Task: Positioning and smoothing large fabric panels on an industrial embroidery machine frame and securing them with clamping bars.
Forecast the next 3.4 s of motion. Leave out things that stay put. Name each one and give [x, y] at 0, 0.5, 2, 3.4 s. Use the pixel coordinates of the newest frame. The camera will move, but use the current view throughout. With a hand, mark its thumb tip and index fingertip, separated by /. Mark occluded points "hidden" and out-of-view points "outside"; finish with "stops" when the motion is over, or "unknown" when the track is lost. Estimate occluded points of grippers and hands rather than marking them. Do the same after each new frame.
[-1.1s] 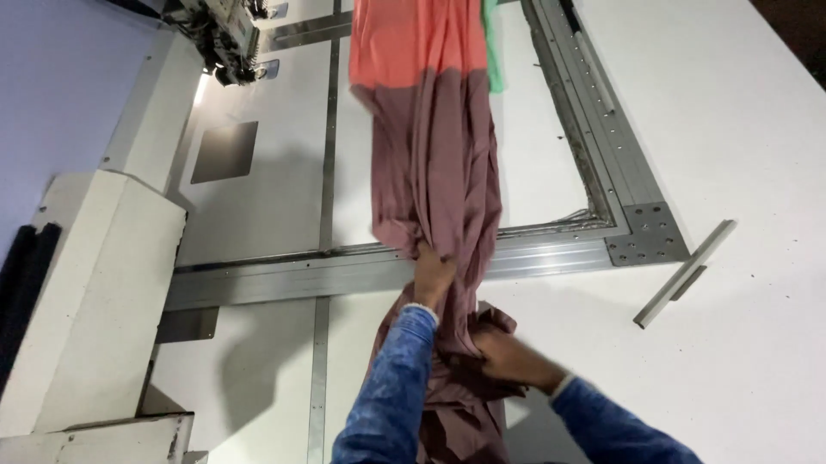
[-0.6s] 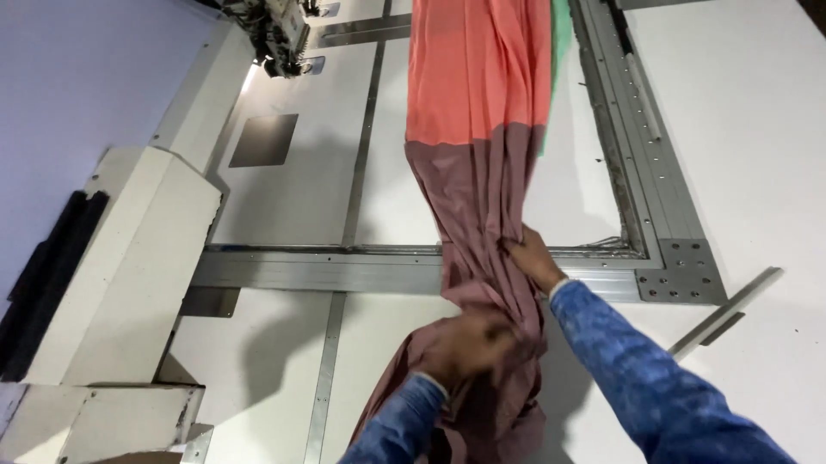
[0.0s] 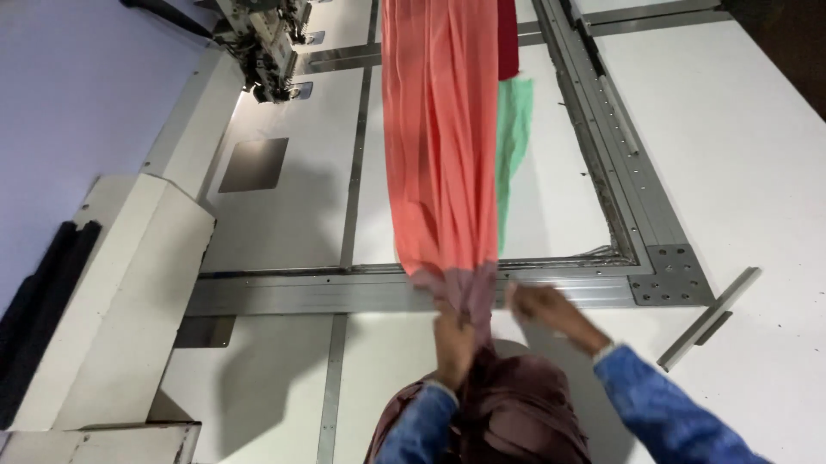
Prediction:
long multicolored fabric (coral and mauve panels): [452, 226] [423, 274] [426, 243] [367, 245]
left hand: [466, 307]/[453, 298] [420, 316]/[414, 322] [468, 405]/[477, 395] [409, 282]/[395, 263]
right hand: [504, 304]/[501, 310] [471, 382]/[461, 378] [431, 270]/[448, 251] [433, 401]/[429, 406]

